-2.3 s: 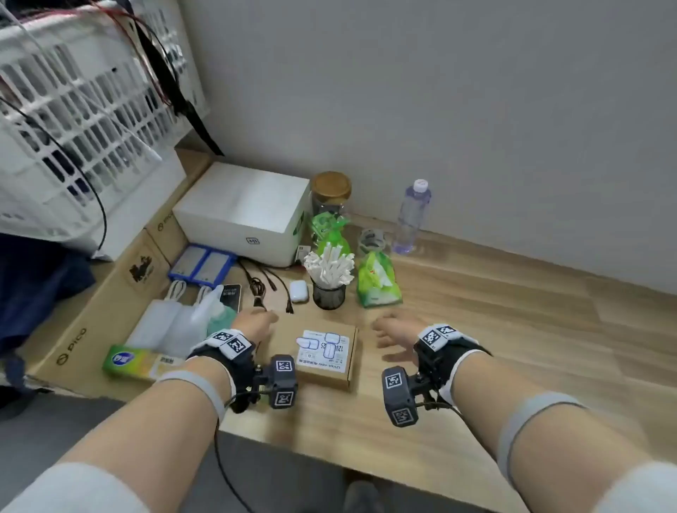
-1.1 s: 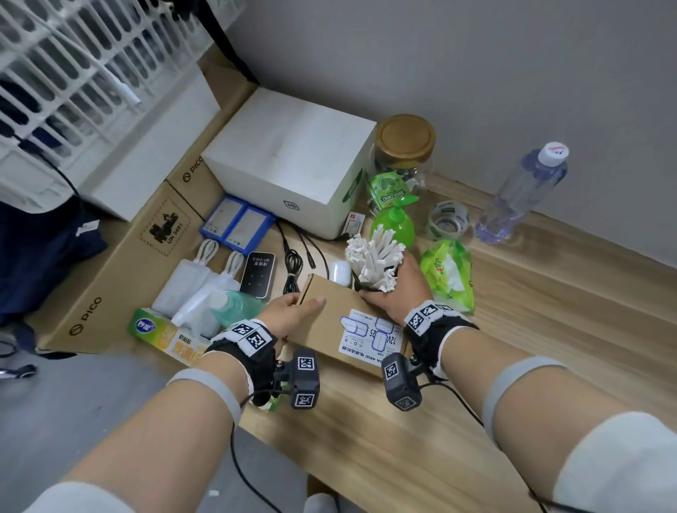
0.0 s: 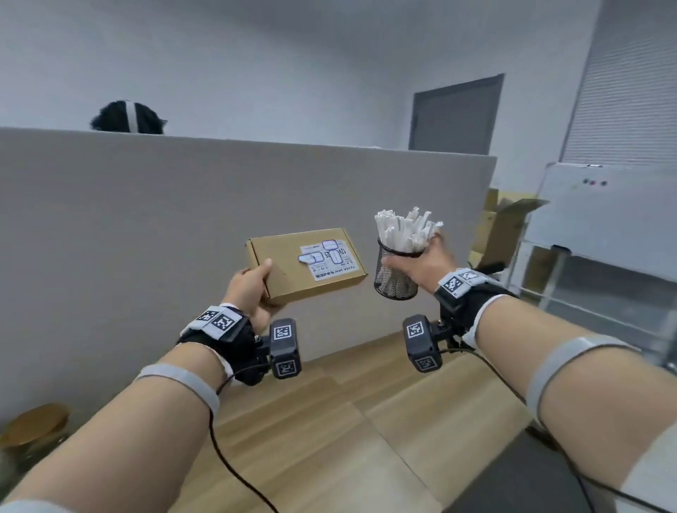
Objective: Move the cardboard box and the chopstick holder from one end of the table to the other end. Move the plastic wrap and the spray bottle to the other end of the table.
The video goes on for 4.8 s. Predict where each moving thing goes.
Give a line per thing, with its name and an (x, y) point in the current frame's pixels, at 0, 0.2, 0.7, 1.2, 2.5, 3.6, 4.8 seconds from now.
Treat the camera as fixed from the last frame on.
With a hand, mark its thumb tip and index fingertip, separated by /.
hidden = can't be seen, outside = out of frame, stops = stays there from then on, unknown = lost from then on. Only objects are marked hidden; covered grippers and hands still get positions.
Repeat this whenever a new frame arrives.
small flat cardboard box: (307, 263) (405, 231) (583, 184) (580, 181) (516, 282) (511, 298) hidden
black mesh chopstick holder: (401, 257) (517, 237) outside outside (561, 264) hidden hidden
left hand: (273, 264)/(272, 269) (376, 233)/(375, 237) (570, 184)/(551, 188) (571, 175)/(545, 185) (501, 280)/(499, 288) (490, 289)/(482, 305) (524, 400)/(514, 401)
right hand: (382, 259)/(411, 235) (492, 237)/(516, 215) outside outside (546, 271)/(549, 267) (510, 281)/(508, 275) (467, 335)/(473, 337)

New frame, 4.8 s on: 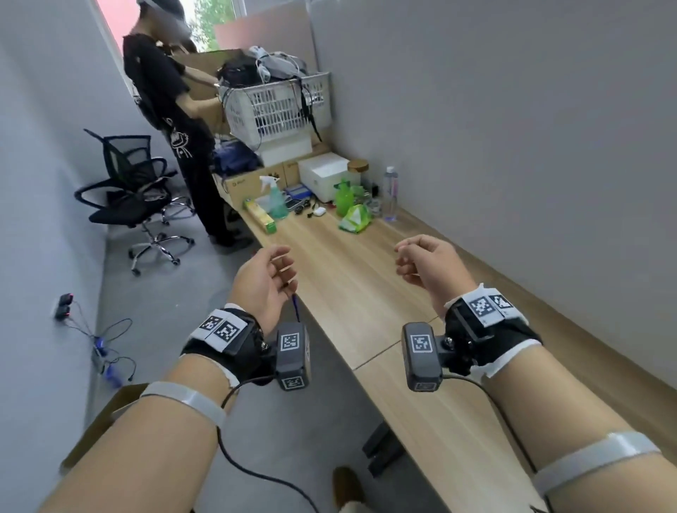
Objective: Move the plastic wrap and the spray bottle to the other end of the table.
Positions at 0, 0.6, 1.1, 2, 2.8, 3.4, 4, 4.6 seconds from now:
long yellow-green plastic wrap box: (259, 216) (259, 216) (259, 216) (259, 212) (301, 179) (452, 127) outside hidden
teal spray bottle: (276, 200) (276, 200) (276, 200) (276, 200) (298, 163) (395, 116) hidden hidden
left hand: (281, 250)/(289, 252) (234, 193)/(239, 192) (235, 193)/(234, 192) (267, 203)/(261, 214) (288, 163)/(291, 170) (404, 103)/(424, 124) outside unknown
right hand: (405, 253)/(396, 253) (297, 197)/(294, 199) (273, 194)/(272, 193) (269, 203)/(279, 198) (293, 165)/(307, 162) (385, 116)/(437, 116) unknown

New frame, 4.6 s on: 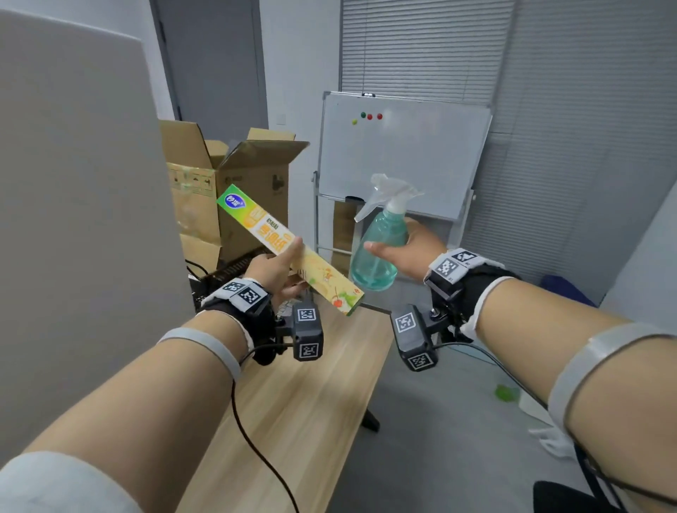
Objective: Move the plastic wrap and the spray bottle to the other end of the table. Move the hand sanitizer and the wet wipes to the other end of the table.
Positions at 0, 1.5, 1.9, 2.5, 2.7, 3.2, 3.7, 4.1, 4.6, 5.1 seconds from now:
long yellow-green plastic wrap box: (290, 250) (289, 335) (290, 327) (284, 337) stops
teal spray bottle: (381, 239) (339, 282) (325, 287) (319, 283) stops
left hand: (302, 241)/(297, 255) (292, 325)/(300, 335) (300, 326)/(297, 332) (263, 329)/(266, 333) (218, 361)/(217, 368) outside unknown
right hand: (363, 244)/(375, 240) (339, 284)/(339, 280) (326, 289)/(326, 284) (299, 298)/(300, 301) (255, 311)/(252, 315) outside unknown

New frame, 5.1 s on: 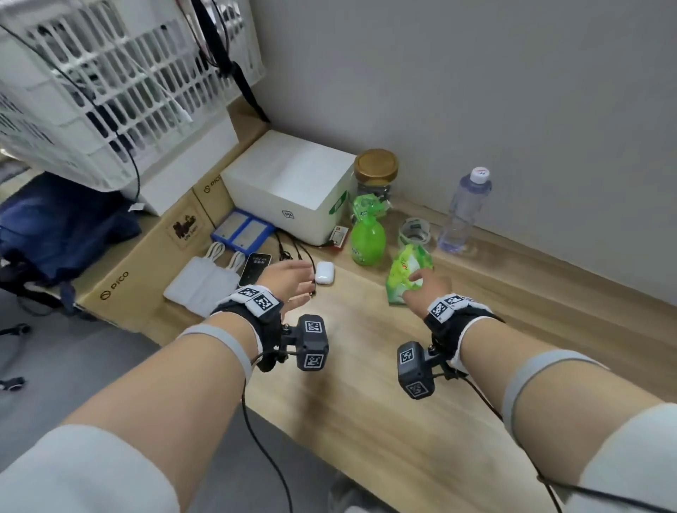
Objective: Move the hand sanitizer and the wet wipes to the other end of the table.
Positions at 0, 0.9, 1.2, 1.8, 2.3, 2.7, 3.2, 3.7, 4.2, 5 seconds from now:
green hand sanitizer pump bottle: (367, 237) (374, 240) (389, 259) outside hidden hidden hidden outside outside outside
green wet wipes pack: (407, 273) (413, 307) (433, 326) outside hidden hidden hidden hidden outside outside
left hand: (310, 274)/(314, 267) (381, 254)/(367, 224) (391, 284)/(384, 248) outside unknown
right hand: (406, 298)/(408, 285) (413, 310)/(418, 299) (443, 343)/(444, 323) outside unknown

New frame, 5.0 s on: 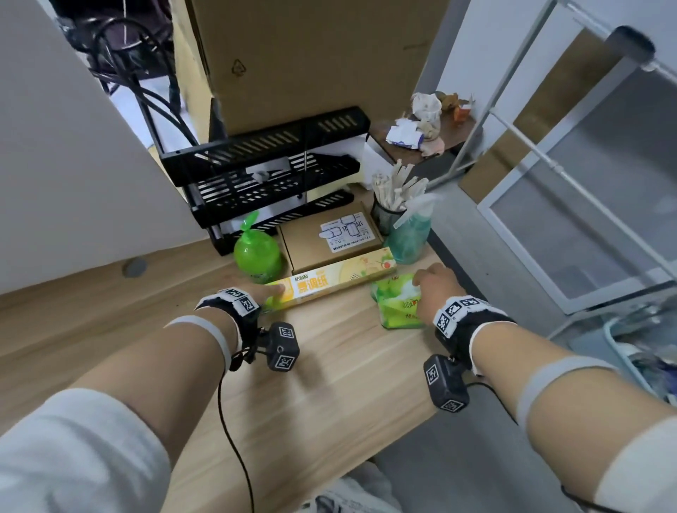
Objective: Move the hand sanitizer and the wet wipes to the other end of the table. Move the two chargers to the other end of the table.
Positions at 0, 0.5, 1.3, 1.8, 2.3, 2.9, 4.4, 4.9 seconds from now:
left hand: (287, 283)/(265, 297) (217, 305)/(204, 310) unknown
right hand: (426, 302)/(419, 285) (350, 293)/(335, 297) unknown

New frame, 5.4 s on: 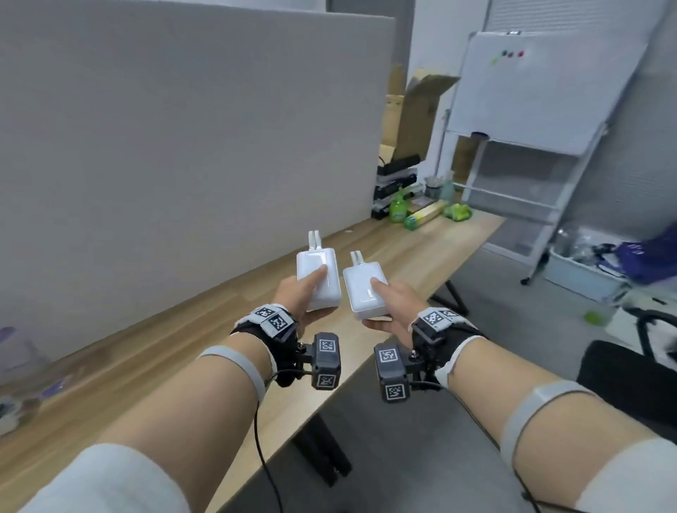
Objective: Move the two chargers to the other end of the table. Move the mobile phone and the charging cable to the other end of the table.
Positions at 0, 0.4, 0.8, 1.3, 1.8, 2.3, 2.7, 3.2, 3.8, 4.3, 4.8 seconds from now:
white portable charger: (318, 278) (418, 237) (437, 218) (448, 221) (451, 227) (443, 233) (445, 226) hidden hidden hidden hidden
white portable charger: (366, 290) (455, 242) (473, 217) (483, 216) (473, 222) (457, 224) (453, 219) hidden hidden hidden hidden
left hand: (329, 268)/(324, 276) (427, 230)/(425, 237) (442, 211)/(438, 216) (454, 216)/(449, 220) (455, 221)/(453, 223) (445, 224)/(442, 231) (446, 223)/(448, 222) (436, 208)/(436, 207) (386, 231)/(388, 229) (301, 264)/(301, 255) outside
right hand: (370, 281)/(364, 290) (457, 235)/(453, 242) (475, 212)/(477, 215) (484, 211)/(486, 213) (474, 216)/(474, 222) (462, 219)/(458, 220) (461, 214)/(457, 218) (438, 207)/(440, 213) (393, 214)/(396, 216) (311, 227)/(312, 231) (31, 278)/(9, 289)

